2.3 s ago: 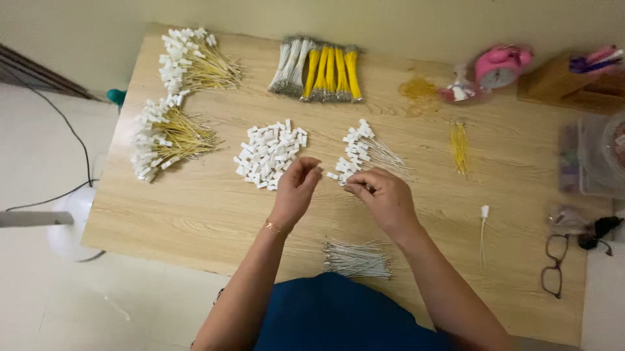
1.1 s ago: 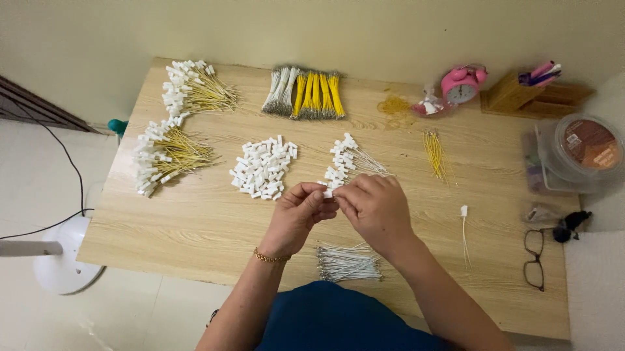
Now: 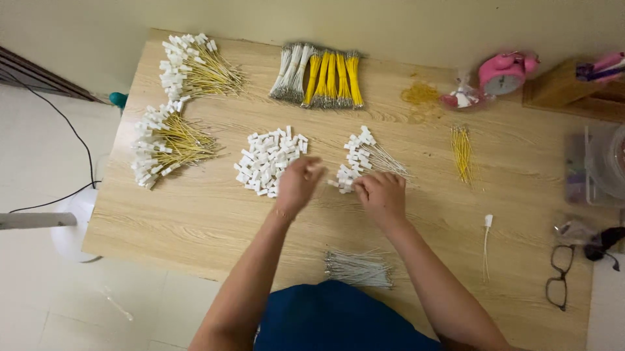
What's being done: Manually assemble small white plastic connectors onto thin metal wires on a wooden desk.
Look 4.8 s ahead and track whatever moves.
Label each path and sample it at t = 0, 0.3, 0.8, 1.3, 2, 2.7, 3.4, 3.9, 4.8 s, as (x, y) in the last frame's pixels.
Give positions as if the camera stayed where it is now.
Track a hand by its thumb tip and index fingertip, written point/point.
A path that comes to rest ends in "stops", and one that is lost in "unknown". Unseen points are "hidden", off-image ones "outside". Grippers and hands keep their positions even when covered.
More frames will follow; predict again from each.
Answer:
small white plastic connector: hidden hidden hidden hidden (320, 214) (331, 218) (337, 217) (341, 213) (339, 197)
small bunch of thin white wires: hidden hidden hidden (345, 224) (346, 216) (375, 229) (371, 230) (365, 218) (357, 204)
left hand: (326, 170)/(321, 160) (300, 147)/(303, 140) (307, 137)/(308, 136) (303, 179)/(306, 176) (313, 209)/(320, 206) (316, 213)/(329, 207) (321, 212)/(333, 206) (329, 206)/(337, 204) (329, 192)/(335, 189)
right hand: (355, 186)/(356, 183) (365, 181)/(364, 177) (344, 250)/(346, 235) (351, 230)/(351, 225) (351, 224)/(348, 218) (361, 236)/(357, 232) (359, 233)/(355, 238) (356, 222)/(355, 224) (346, 206)/(348, 204)

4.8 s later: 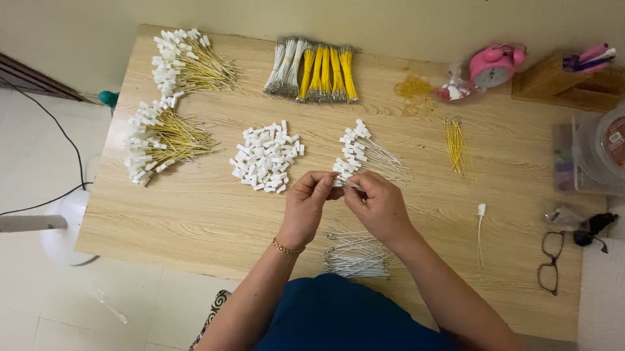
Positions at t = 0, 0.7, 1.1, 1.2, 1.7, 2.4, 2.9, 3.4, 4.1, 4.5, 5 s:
small bunch of thin white wires: (355, 187) (356, 189) (365, 170) (367, 168) (367, 164) (367, 195) (367, 193) (370, 196) (371, 202) (373, 199) (361, 187)
left hand: (328, 178)/(333, 175) (333, 184)/(338, 185) (304, 160)/(298, 151) (301, 160)/(296, 151) (327, 168)/(332, 147) (348, 194)/(349, 188) (341, 196)/(345, 193) (338, 195)/(343, 183) (335, 198)/(339, 187) (335, 193)/(340, 185) (340, 185)/(341, 181)
right hand: (345, 190)/(347, 188) (350, 196)/(350, 194) (368, 176)/(366, 177) (369, 176)/(368, 176) (361, 175)/(358, 173) (357, 203)/(356, 203) (354, 203)/(354, 195) (357, 201)/(356, 201) (359, 209)/(362, 208) (363, 207)/(361, 204) (353, 192)/(354, 193)

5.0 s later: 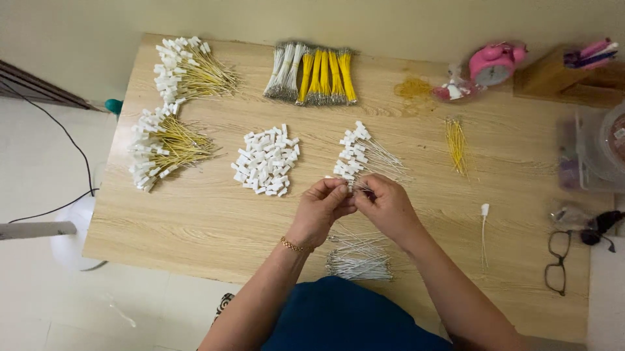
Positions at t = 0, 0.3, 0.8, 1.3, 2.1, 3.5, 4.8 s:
small white plastic connector: hidden hidden hidden (329, 165) (347, 201) (347, 185) hidden
small bunch of thin white wires: (362, 189) (359, 182) (362, 172) (370, 184) (378, 216) (360, 186) (369, 182)
left hand: (342, 187)/(343, 184) (308, 156)/(308, 146) (289, 160)/(287, 154) (331, 173)/(329, 157) (334, 198)/(332, 195) (343, 183)/(338, 183) (329, 172)/(328, 161)
right hand: (354, 195)/(356, 196) (358, 187)/(356, 184) (360, 180)/(356, 164) (357, 191)/(355, 184) (362, 221)/(362, 220) (354, 193)/(353, 190) (356, 184)/(354, 178)

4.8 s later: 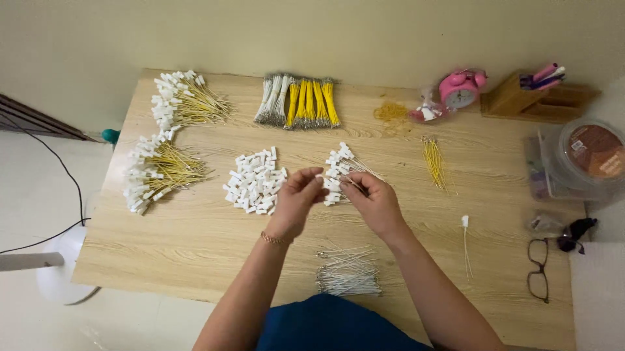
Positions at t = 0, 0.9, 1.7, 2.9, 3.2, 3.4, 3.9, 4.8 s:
small white plastic connector: (320, 176) (334, 202) (337, 200) hidden hidden hidden hidden hidden
small bunch of thin white wires: (355, 185) (359, 213) (352, 204) (346, 185) (346, 195) (350, 200) (352, 212) (349, 207)
left hand: (319, 181)/(319, 171) (325, 203)/(322, 196) (329, 199)/(325, 196) (311, 175)/(306, 164) (317, 187)/(320, 179) (312, 189)/(316, 187) (311, 191)/(316, 193) (315, 192)/(318, 195)
right hand: (344, 188)/(342, 183) (349, 216)/(350, 212) (344, 209)/(344, 206) (345, 187)/(339, 181) (343, 199)/(338, 193) (343, 205)/(340, 200) (343, 217)/(338, 210) (342, 212)/(341, 207)

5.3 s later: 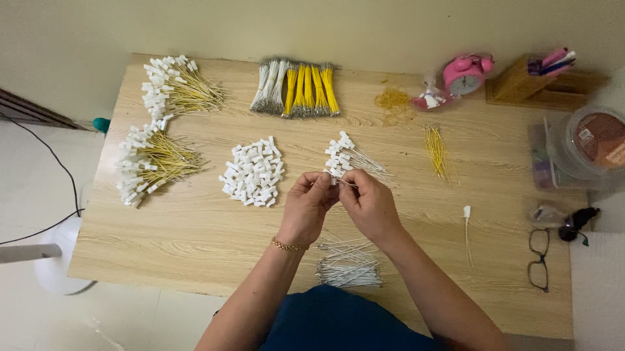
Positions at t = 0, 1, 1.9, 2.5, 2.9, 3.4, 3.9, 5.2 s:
small white plastic connector: hidden hidden (323, 186) (326, 202) (328, 199) (333, 191) hidden hidden
small bunch of thin white wires: (348, 184) (351, 171) (361, 205) (352, 218) (351, 209) (347, 195) hidden hidden
left hand: (324, 174)/(323, 178) (278, 156)/(279, 156) (315, 193)/(319, 179) (326, 207)/(323, 191) (323, 205)/(324, 191) (328, 193)/(329, 184) (282, 143)/(272, 139) (308, 193)/(309, 180)
right hand: (344, 186)/(343, 189) (348, 177)/(347, 162) (345, 206)/(341, 198) (343, 221)/(340, 220) (340, 215)/(336, 208) (338, 199)/(337, 197) (346, 175)/(346, 172) (339, 200)/(335, 195)

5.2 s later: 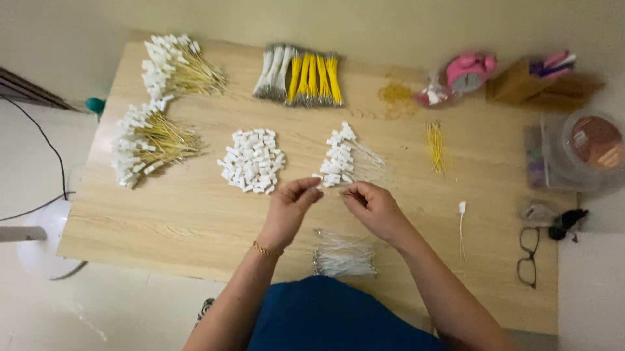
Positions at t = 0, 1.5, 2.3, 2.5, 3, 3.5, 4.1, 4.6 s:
small white plastic connector: (319, 185) (340, 202) hidden hidden hidden hidden hidden hidden
small white plastic connector: hidden hidden hidden hidden (335, 176) (340, 188) (345, 190) (346, 187)
small bunch of thin white wires: (350, 194) (359, 205) (346, 190) (350, 179) (359, 188) (365, 201) (368, 199) (366, 195)
left hand: (317, 192)/(318, 180) (331, 202)/(331, 196) (282, 173)/(279, 174) (284, 172)/(283, 167) (323, 170)/(325, 164) (328, 185)/(330, 174) (336, 188)/(336, 178) (337, 187)/(335, 179)
right hand: (347, 200)/(343, 195) (351, 210)/(349, 206) (347, 193)/(340, 188) (353, 183)/(350, 175) (355, 191)/(352, 187) (366, 204)/(364, 201) (370, 204)/(367, 197) (361, 195)/(363, 194)

